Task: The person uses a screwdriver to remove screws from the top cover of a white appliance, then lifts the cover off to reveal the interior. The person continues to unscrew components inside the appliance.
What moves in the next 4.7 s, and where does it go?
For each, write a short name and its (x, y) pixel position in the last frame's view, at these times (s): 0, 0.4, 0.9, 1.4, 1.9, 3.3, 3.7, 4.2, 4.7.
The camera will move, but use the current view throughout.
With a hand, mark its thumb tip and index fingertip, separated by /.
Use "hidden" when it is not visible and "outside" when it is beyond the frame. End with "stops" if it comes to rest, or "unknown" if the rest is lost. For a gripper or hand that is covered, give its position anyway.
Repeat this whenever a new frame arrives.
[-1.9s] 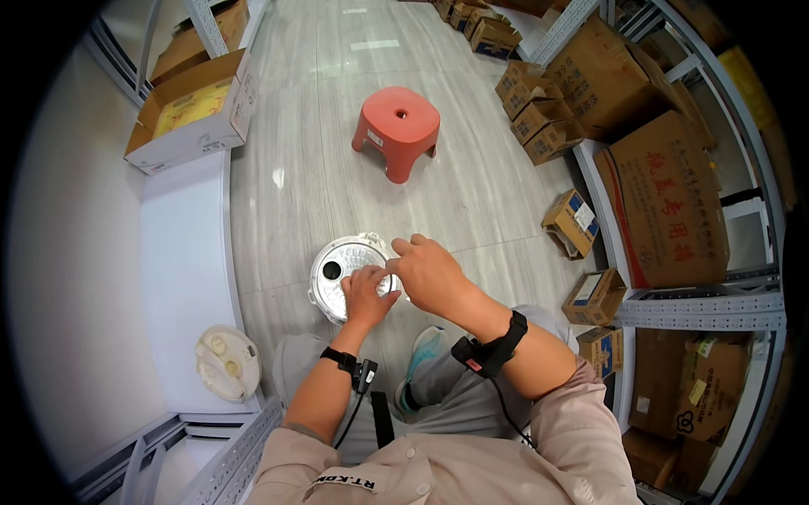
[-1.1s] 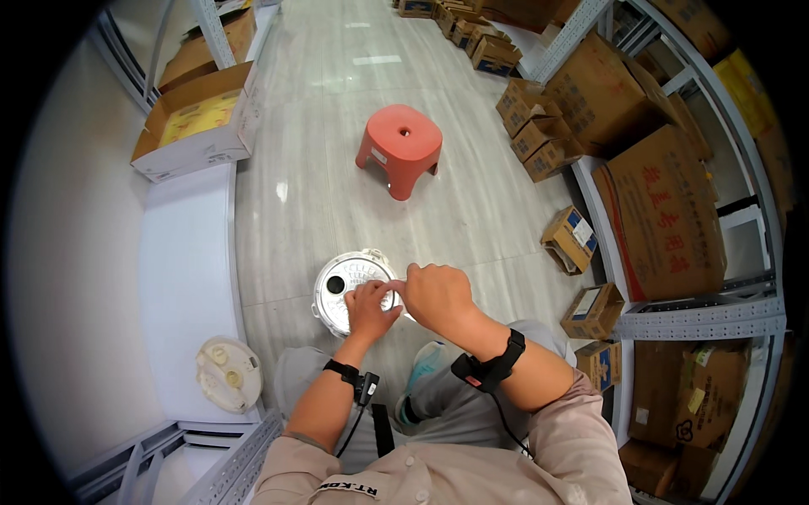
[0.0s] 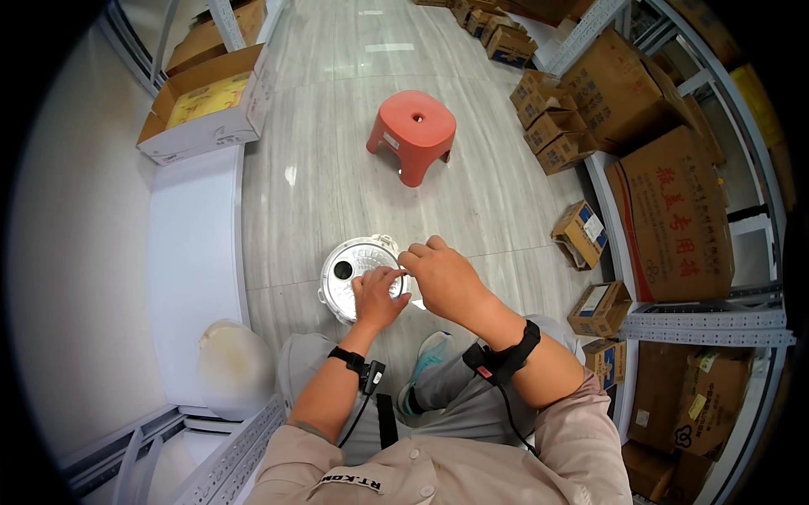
round white appliance lid with silver plate: (363, 279) (362, 279) (360, 280) (362, 279) (362, 278) (361, 280) (363, 279) (367, 270) (363, 261)
left hand: (407, 296)/(403, 274) (406, 295)/(401, 273) (399, 280)/(398, 273) (403, 279)/(403, 275) (403, 279)/(402, 275) (395, 282)/(394, 278) (404, 297)/(396, 275) (399, 303)/(405, 278) (367, 303)/(390, 289)
right hand: (406, 275)/(416, 266) (418, 284)/(405, 270) (418, 286)/(401, 273) (419, 278)/(414, 258) (415, 282)/(415, 269) (420, 269)/(425, 259) (411, 266)/(417, 253) (412, 266)/(416, 253) (415, 262)/(419, 247)

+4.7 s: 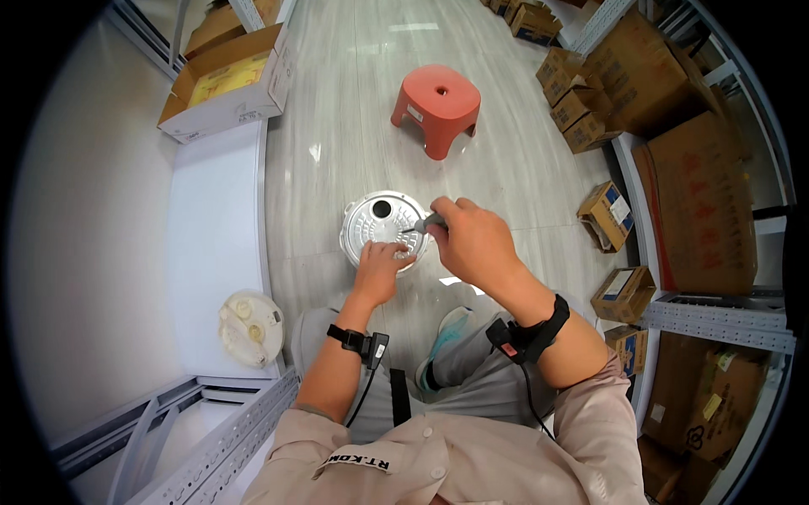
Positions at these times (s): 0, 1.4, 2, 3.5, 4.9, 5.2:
gray-handled screwdriver: (429, 223) (433, 236) (434, 240) (428, 254) stops
left hand: (388, 274)/(412, 260) (419, 267)/(416, 251) (420, 260)/(419, 256) (420, 270)/(418, 242) (422, 261)/(416, 251) (421, 262)/(416, 256)
right hand: (436, 229)/(440, 214) (436, 239)/(448, 228) (435, 238)/(450, 233) (441, 261)/(443, 260) (435, 257)/(427, 248) (439, 255)/(449, 249)

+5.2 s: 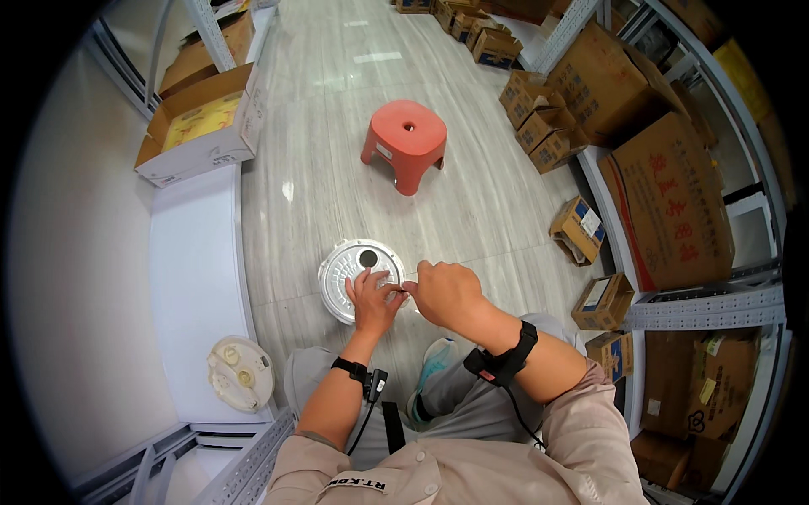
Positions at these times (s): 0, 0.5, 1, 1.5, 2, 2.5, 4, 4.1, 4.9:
gray-handled screwdriver: (407, 288) (408, 290) (400, 289) (402, 289) (405, 288) (409, 287) (405, 282) (405, 282) (414, 260)
left hand: (403, 297)/(397, 292) (403, 296)/(399, 290) (403, 295)/(399, 288) (404, 296)/(399, 289) (403, 295)/(400, 289) (402, 295)/(399, 290) (397, 292)/(393, 290) (397, 292)/(393, 290) (407, 303)/(396, 275)
right hand: (420, 291)/(430, 284) (419, 292)/(425, 283) (419, 300)/(407, 287) (421, 294)/(414, 284) (415, 298)/(408, 288) (417, 293)/(413, 276) (411, 285)/(413, 277) (411, 285)/(413, 276) (419, 264)/(422, 252)

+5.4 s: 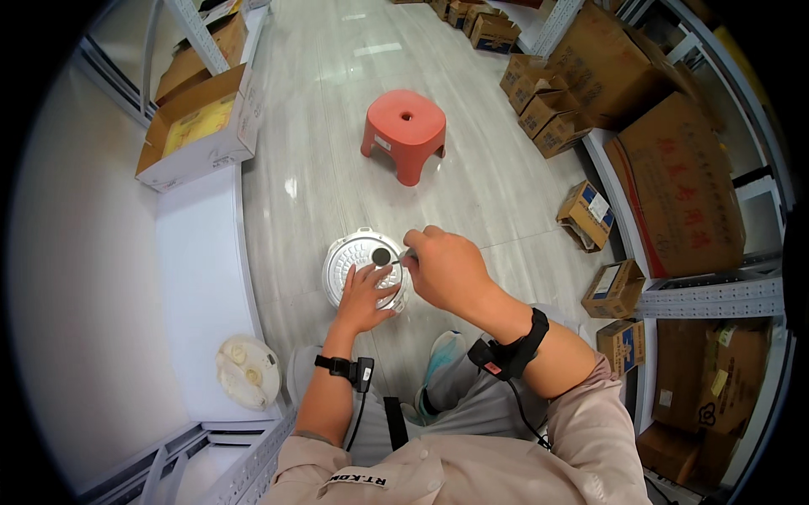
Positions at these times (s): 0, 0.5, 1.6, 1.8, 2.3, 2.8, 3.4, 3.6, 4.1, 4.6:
gray-handled screwdriver: (406, 256) (406, 262) (402, 276) (405, 278) (403, 276) (396, 284) (398, 283) (393, 283) hidden hidden
left hand: (393, 314)/(399, 289) (404, 285)/(396, 271) (389, 306)/(394, 287) (391, 305)/(392, 287) (392, 305)/(395, 287) (392, 305)/(395, 287) (393, 306)/(395, 287) (394, 306)/(395, 288) (394, 305)/(394, 290) (394, 289)/(391, 286)
right hand: (410, 261)/(414, 249) (413, 268)/(417, 258) (408, 273)/(419, 270) (413, 277)/(420, 271) (410, 276)/(418, 272) (397, 282)/(422, 282) (410, 283)/(411, 278) (405, 289)/(402, 282) (400, 290)/(389, 281) (401, 289)/(389, 280)

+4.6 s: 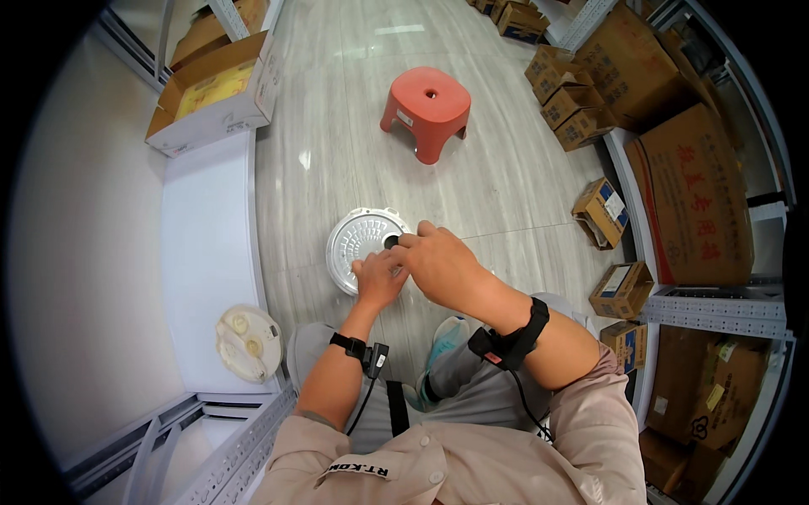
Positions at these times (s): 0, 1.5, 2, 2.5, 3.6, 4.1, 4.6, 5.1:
right hand: (417, 266)/(406, 256) (419, 262)/(416, 252) (422, 270)/(411, 258) (422, 271)/(413, 257) (430, 273)/(420, 258) (438, 279)/(430, 263) (433, 272)/(432, 258) (424, 270)/(414, 252)

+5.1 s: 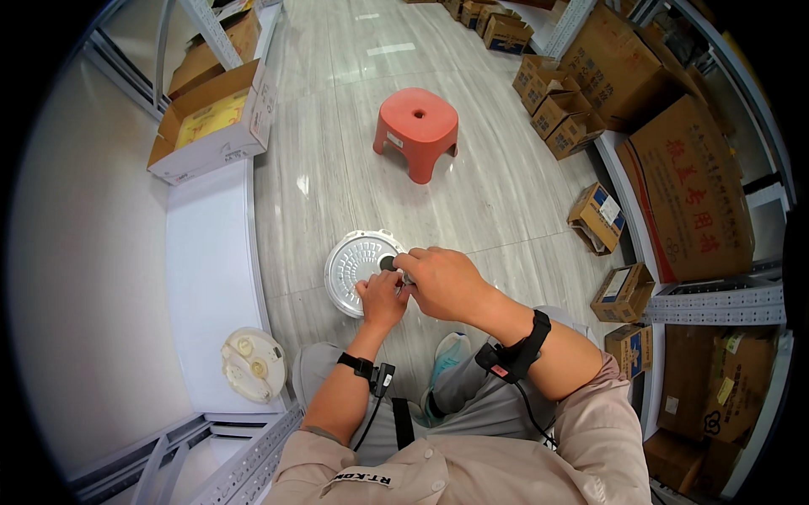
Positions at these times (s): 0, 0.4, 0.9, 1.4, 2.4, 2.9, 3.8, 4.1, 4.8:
gray-handled screwdriver: (407, 275) (409, 258) (413, 252) (416, 253) (402, 253) (414, 270) (408, 281) (405, 287) (409, 289)
left hand: (405, 288)/(401, 281) (398, 285)/(396, 279) (379, 295)/(380, 290) (406, 298)/(394, 271) (373, 320)/(384, 302) (405, 300)/(400, 292) (403, 295)/(399, 298) (404, 294)/(401, 299) (405, 301)/(402, 296)
right hand: (416, 288)/(405, 271) (410, 264)/(406, 245) (415, 253)/(413, 237) (418, 256)/(416, 242) (406, 260)/(403, 245) (419, 275)/(419, 261) (411, 287)/(416, 273) (410, 288)/(421, 280) (413, 284)/(428, 279)

